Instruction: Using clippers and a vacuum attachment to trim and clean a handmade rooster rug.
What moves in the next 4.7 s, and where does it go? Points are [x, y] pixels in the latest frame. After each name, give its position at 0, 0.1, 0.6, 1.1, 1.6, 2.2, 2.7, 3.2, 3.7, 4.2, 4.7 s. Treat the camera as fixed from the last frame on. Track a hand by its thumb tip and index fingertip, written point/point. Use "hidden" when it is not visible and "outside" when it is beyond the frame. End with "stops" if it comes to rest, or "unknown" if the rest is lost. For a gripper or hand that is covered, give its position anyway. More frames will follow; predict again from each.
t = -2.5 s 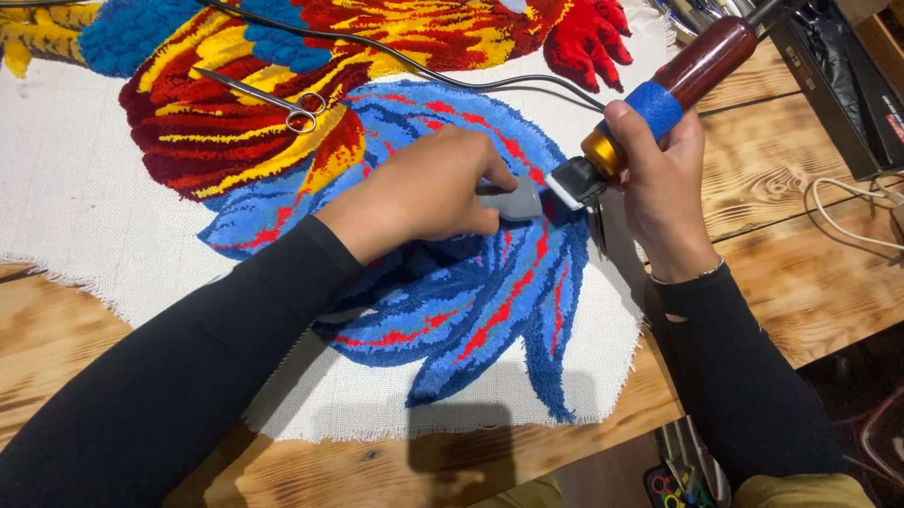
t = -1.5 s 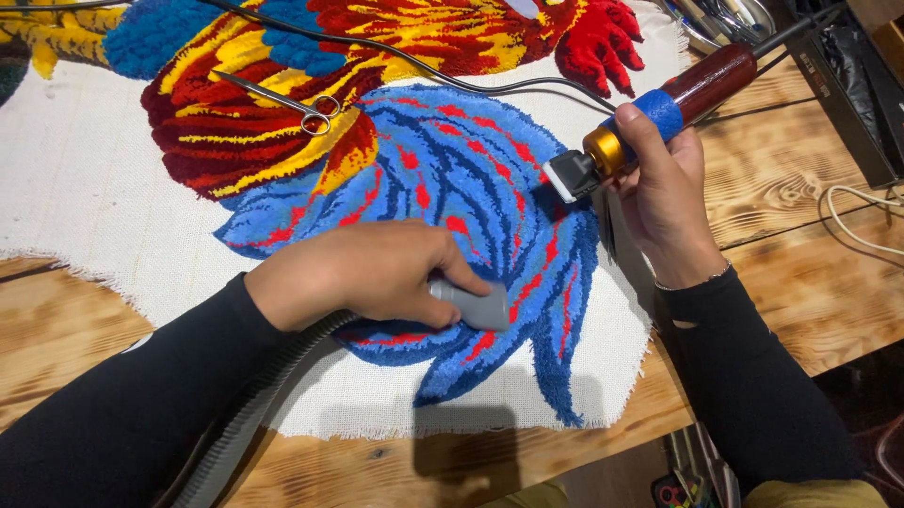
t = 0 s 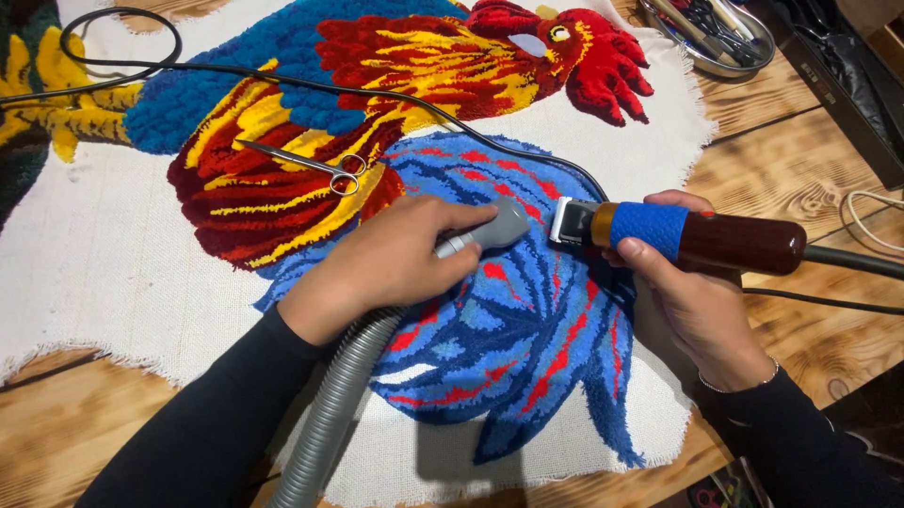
maroon electric clippers with blue grip: [675, 234] [674, 239] [645, 268] [624, 286] [617, 280] [615, 273] [620, 275] [612, 266] [621, 258] [606, 254] [595, 241]
gray vacuum nozzle with ribbed hose: [483, 231] [497, 250] [461, 247] [464, 250] [466, 254] [470, 257] [466, 253] [462, 247] [452, 241] stops
left hand: [474, 254]/[492, 210] [489, 273]/[504, 234] [453, 275]/[464, 231] [459, 279]/[466, 234] [457, 288]/[471, 242] [454, 288]/[476, 243] [450, 285]/[470, 241] [447, 276]/[466, 232] [436, 270]/[454, 222] stops
right hand: [630, 247]/[652, 200] [627, 249]/[648, 205] [591, 279]/[624, 229] [573, 296]/[610, 247] [566, 292]/[601, 244] [563, 281]/[600, 236] [566, 284]/[602, 240] [560, 274]/[595, 230] [568, 265]/[602, 226] [554, 262]/[585, 221] [546, 246]/[577, 209]

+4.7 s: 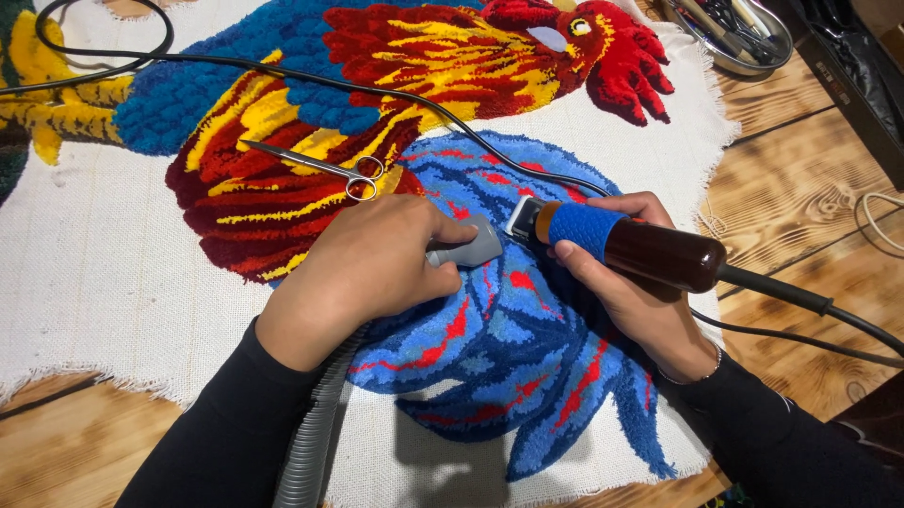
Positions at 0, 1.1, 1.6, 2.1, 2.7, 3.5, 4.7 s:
right hand: [565, 249]/[594, 209] [571, 241]/[594, 203] [566, 252]/[594, 213] [563, 249]/[592, 211] [557, 265]/[593, 223] [574, 247]/[598, 216] [568, 247]/[593, 213]

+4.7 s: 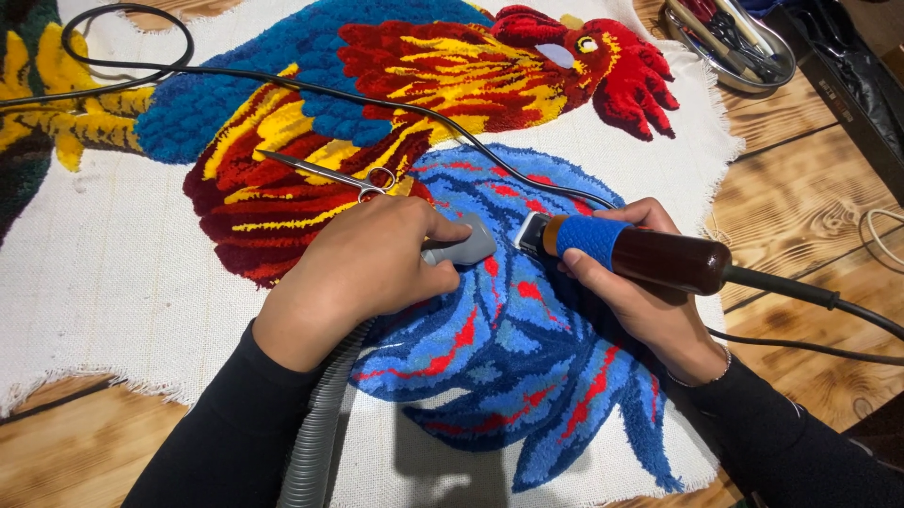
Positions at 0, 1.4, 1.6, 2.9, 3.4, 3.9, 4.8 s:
maroon electric clippers with blue grip: [621, 250] [680, 166] [665, 153] [615, 190] [618, 215] [608, 199] [604, 187]
gray vacuum nozzle with ribbed hose: [459, 247] [514, 290] [502, 258] [465, 249] stops
left hand: [444, 278]/[462, 232] [509, 315]/[519, 272] [496, 287]/[506, 246] [457, 279]/[469, 232] stops
right hand: [573, 257]/[597, 224] [644, 176]/[650, 161] [634, 168]/[634, 173] [571, 213]/[592, 175] [568, 229]/[601, 190] [565, 217]/[593, 180] [563, 213]/[583, 179]

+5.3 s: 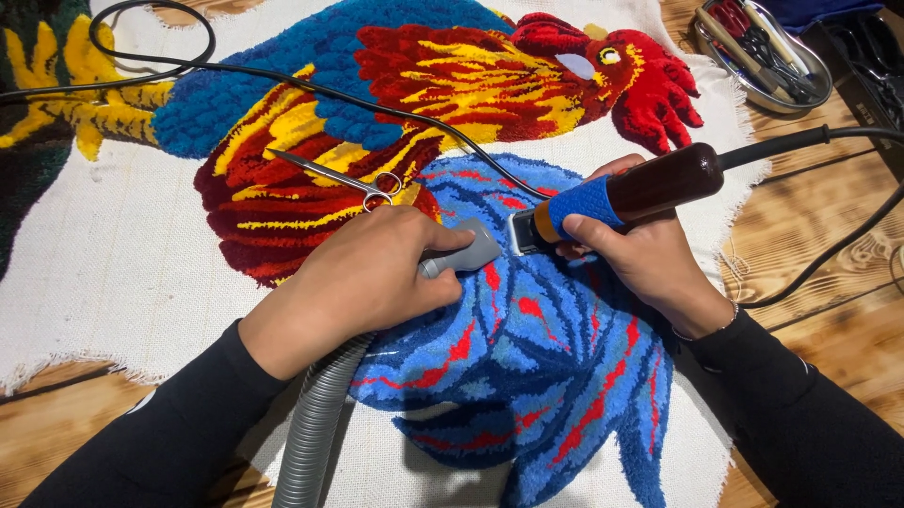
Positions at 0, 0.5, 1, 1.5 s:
maroon electric clippers with blue grip: [614, 198] [606, 196] [605, 192] [597, 190]
gray vacuum nozzle with ribbed hose: [460, 253] [455, 251] [446, 247] [442, 245]
left hand: [452, 282]/[468, 234] [445, 283]/[464, 233] [435, 276]/[450, 229] [434, 278]/[447, 228]
right hand: [570, 221]/[593, 185] [574, 214]/[583, 183] [567, 215]/[581, 181] [564, 208]/[572, 183]

